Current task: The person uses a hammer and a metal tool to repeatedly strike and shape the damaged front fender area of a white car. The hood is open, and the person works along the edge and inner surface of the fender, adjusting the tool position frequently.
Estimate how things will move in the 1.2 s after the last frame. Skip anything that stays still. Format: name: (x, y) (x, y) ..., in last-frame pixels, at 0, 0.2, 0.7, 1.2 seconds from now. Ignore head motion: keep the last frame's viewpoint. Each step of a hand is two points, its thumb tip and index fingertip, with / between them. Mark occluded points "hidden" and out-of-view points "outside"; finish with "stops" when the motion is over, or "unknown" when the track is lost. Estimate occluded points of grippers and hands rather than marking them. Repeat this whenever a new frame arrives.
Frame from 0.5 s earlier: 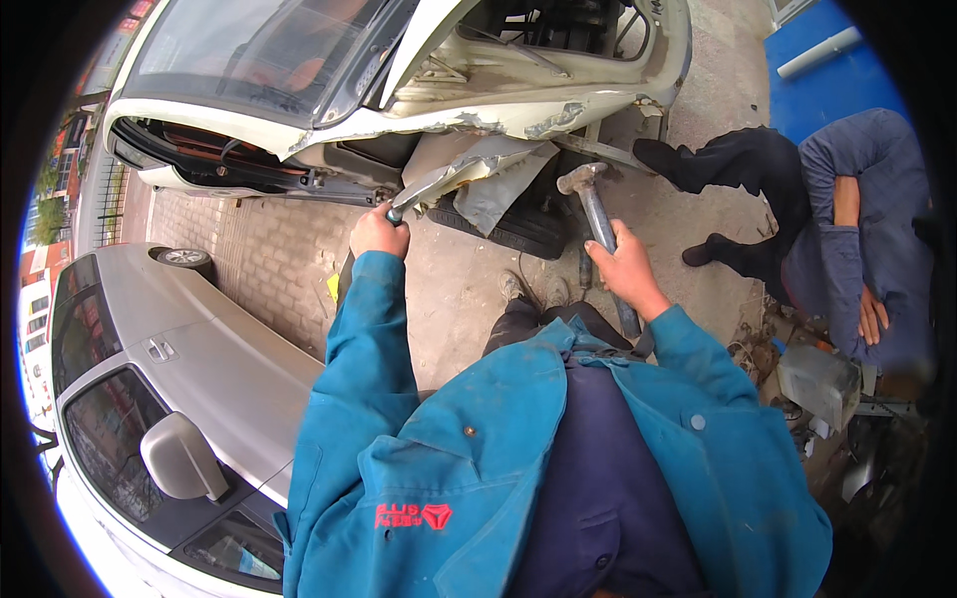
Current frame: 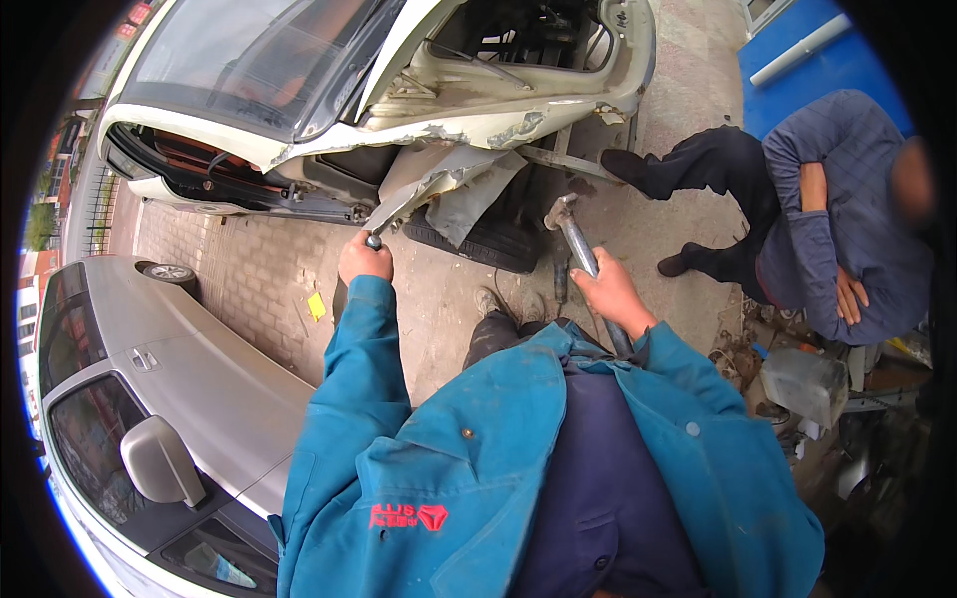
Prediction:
steel hammer: (583, 254) (568, 208) (561, 235) (522, 181)
metal chisel tool: (374, 242) (376, 246) (396, 264) (389, 245)
left hand: (377, 245)/(371, 238) (378, 249)/(373, 242) (398, 265)/(390, 253) (389, 251)/(383, 239)
right hand: (574, 272)/(587, 266) (556, 220)/(569, 214) (552, 242)/(569, 239) (514, 179)/(532, 180)

